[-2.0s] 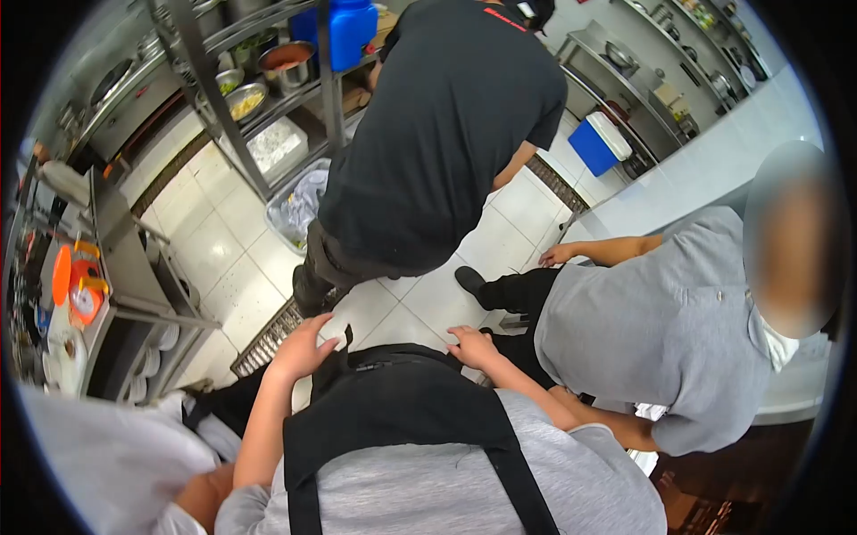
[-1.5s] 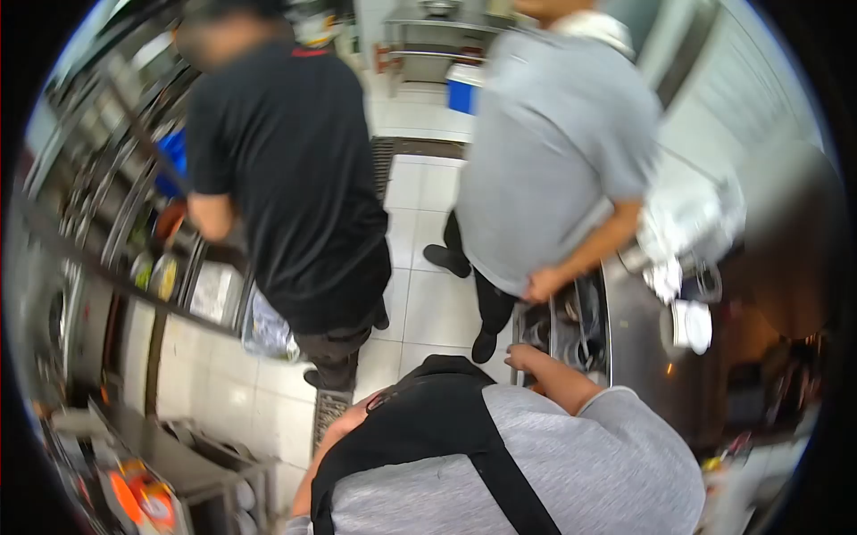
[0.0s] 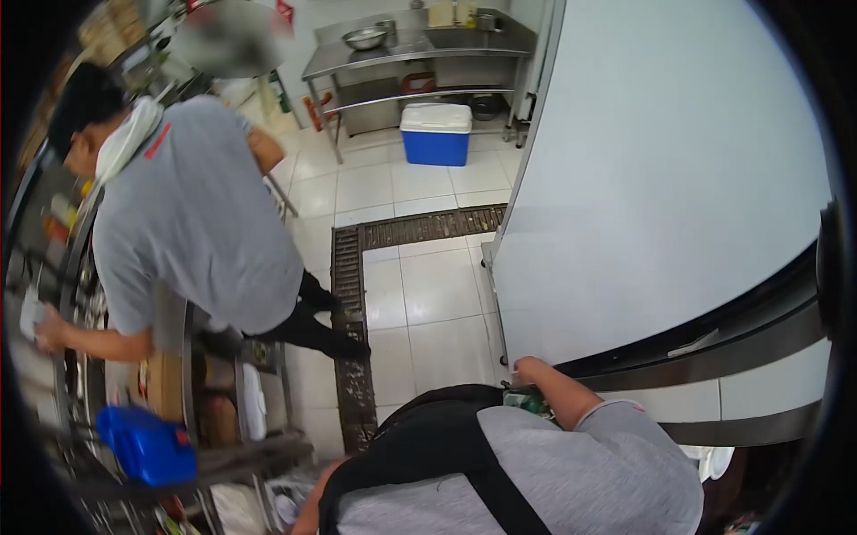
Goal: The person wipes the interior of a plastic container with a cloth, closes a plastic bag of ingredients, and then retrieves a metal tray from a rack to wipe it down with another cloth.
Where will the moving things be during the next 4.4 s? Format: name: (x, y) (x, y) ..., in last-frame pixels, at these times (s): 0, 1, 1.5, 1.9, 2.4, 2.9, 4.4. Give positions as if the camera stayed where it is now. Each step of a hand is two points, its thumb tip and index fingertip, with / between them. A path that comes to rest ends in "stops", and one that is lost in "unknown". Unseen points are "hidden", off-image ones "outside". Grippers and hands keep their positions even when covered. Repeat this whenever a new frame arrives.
left hand: (355, 452)/(352, 440) (351, 192)/(348, 196) (453, 56)/(456, 52) (521, 86)/(522, 87) (593, 63)/(593, 63) (675, 11)/(677, 10) (676, 11)/(674, 9)
right hand: (518, 377)/(516, 373) (479, 147)/(481, 152) (507, 224)/(507, 230) (553, 188)/(555, 191) (639, 147)/(638, 150) (709, 51)/(710, 51) (703, 22)/(704, 21)

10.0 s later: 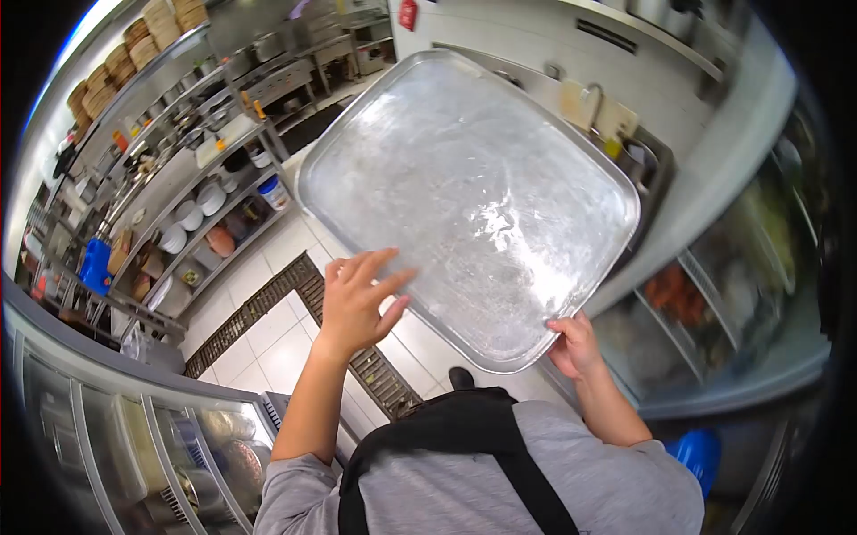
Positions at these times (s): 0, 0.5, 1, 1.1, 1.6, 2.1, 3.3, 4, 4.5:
large rectangular metal tray: (469, 207) (327, 137) (294, 132) (307, 129) (383, 107) (415, 99) (289, 138) (274, 103) (313, 73)
left hand: (410, 300)/(406, 273) (323, 201)/(316, 177) (245, 167)/(233, 151) (262, 157)/(247, 139) (379, 120)/(376, 97) (362, 117)/(359, 118) (241, 204)/(231, 200) (237, 140)/(233, 140) (254, 79)/(254, 78)
right hand: (550, 324)/(542, 294) (414, 191)/(407, 176) (342, 162)/(345, 154) (349, 161)/(353, 153) (425, 153)/(425, 142) (465, 144)/(463, 136) (332, 119)/(330, 124) (310, 81)/(308, 86) (333, 62)/(335, 66)

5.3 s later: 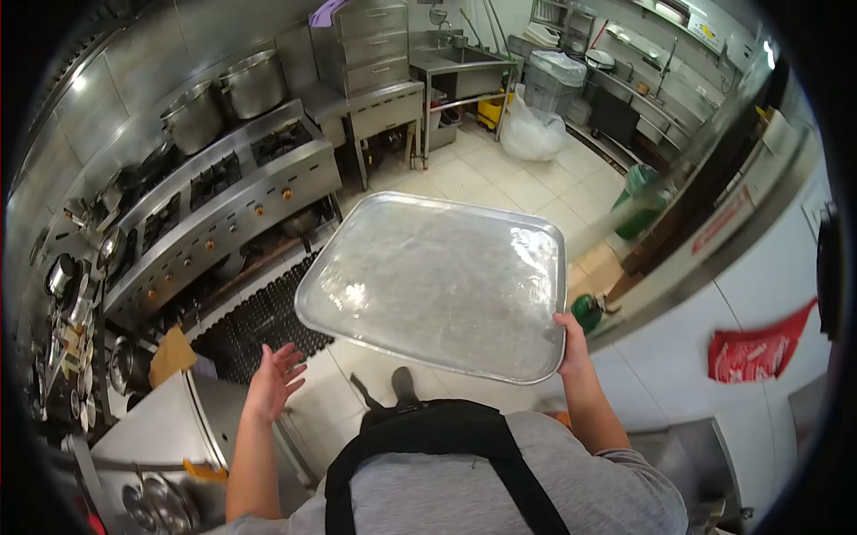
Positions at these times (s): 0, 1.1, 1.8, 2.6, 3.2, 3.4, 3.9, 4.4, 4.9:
large rectangular metal tray: (439, 285) (293, 74) (305, 66) (288, 50) (286, 32) (284, 29) (271, 27) (273, 22) (284, 16)
purple cloth: (325, 13) (325, 13) (325, 13) (314, 9) (274, 52) (294, 31) (284, 55) (289, 57) (297, 67)
left hand: (269, 346)/(294, 346) (273, 95)/(270, 92) (293, 78)/(290, 73) (286, 66)/(282, 68) (282, 59)/(276, 60) (282, 54)/(276, 55) (276, 51)/(270, 52) (283, 48)/(276, 48) (289, 44)/(282, 44)
right hand: (559, 314)/(538, 311) (433, 99)/(433, 101) outside (306, 7)/(304, 7) (279, 21)/(273, 22) outside/(282, 2) (303, 24)/(289, 32) (303, 36)/(292, 33) (300, 40)/(293, 33)

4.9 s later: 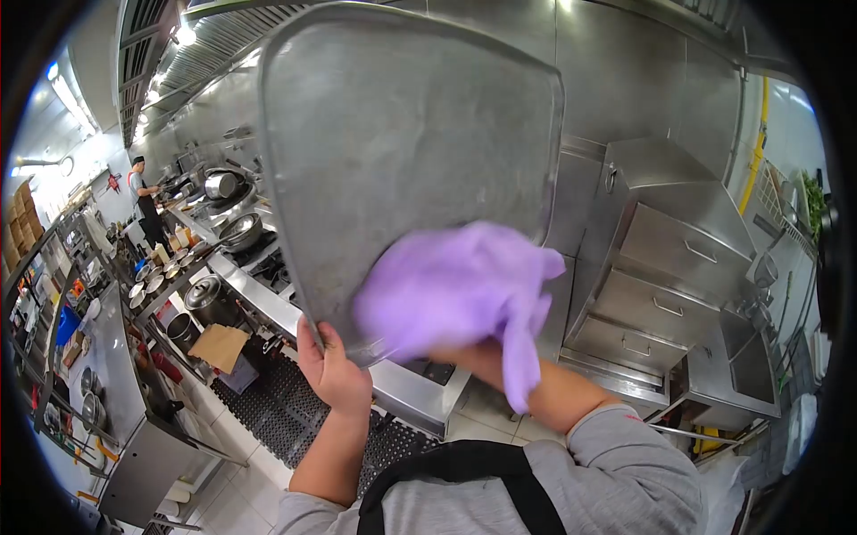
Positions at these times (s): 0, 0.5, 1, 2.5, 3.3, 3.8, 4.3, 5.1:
large rectangular metal tray: (408, 174) (474, 228) (415, 213) (362, 256) (392, 341) (392, 350) (405, 352) (400, 355)
purple cloth: (458, 294) (450, 247) (451, 208) (330, 267) (377, 317) (352, 335) (415, 329) (470, 383)
left hand: (316, 324)/(316, 302) (344, 329)/(348, 307) (288, 321)/(292, 300) (284, 361)/(283, 334) (267, 404)/(291, 385) (365, 345)/(329, 287) (443, 306)/(447, 270) (479, 388)/(479, 364)
right hand: (419, 287)/(426, 245) (435, 242)/(435, 199) (438, 150)/(437, 123) (277, 227)/(291, 217) (462, 273)/(466, 250) (523, 308)/(498, 321) (516, 326)/(494, 333) (520, 336)/(499, 338)

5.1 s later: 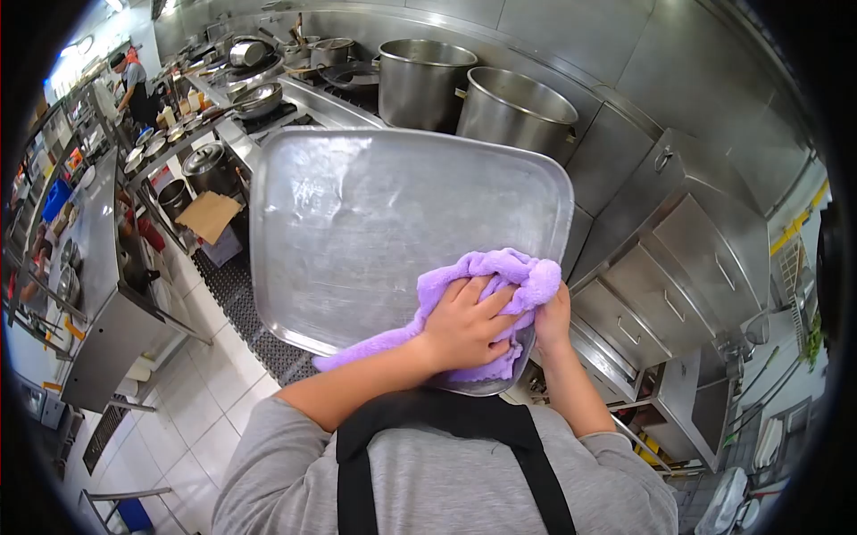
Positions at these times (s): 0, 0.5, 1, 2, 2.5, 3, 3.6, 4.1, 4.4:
large rectangular metal tray: (408, 251) (438, 248) (453, 236) (436, 216) (448, 223) (461, 239) (475, 263) (447, 246) (434, 235)
purple cloth: (471, 305) (393, 299) (339, 270) (459, 290) (437, 196) (364, 215) (384, 340) (477, 319) (487, 274)
left hand: (488, 314)/(498, 286) (401, 289)/(399, 253) (349, 270)/(358, 239) (515, 278)/(532, 254) (462, 161)/(461, 144) (365, 144)/(371, 128) (394, 325)/(382, 312) (499, 331)/(506, 318) (516, 240)/(519, 213)
right hand: (548, 270)/(522, 265) (558, 272)/(534, 267) (572, 269)/(548, 263) (559, 253)/(539, 245) (572, 253)/(549, 245) (579, 269)/(557, 259) (576, 277)/(558, 272) (543, 254)/(529, 246) (544, 251)/(522, 239)

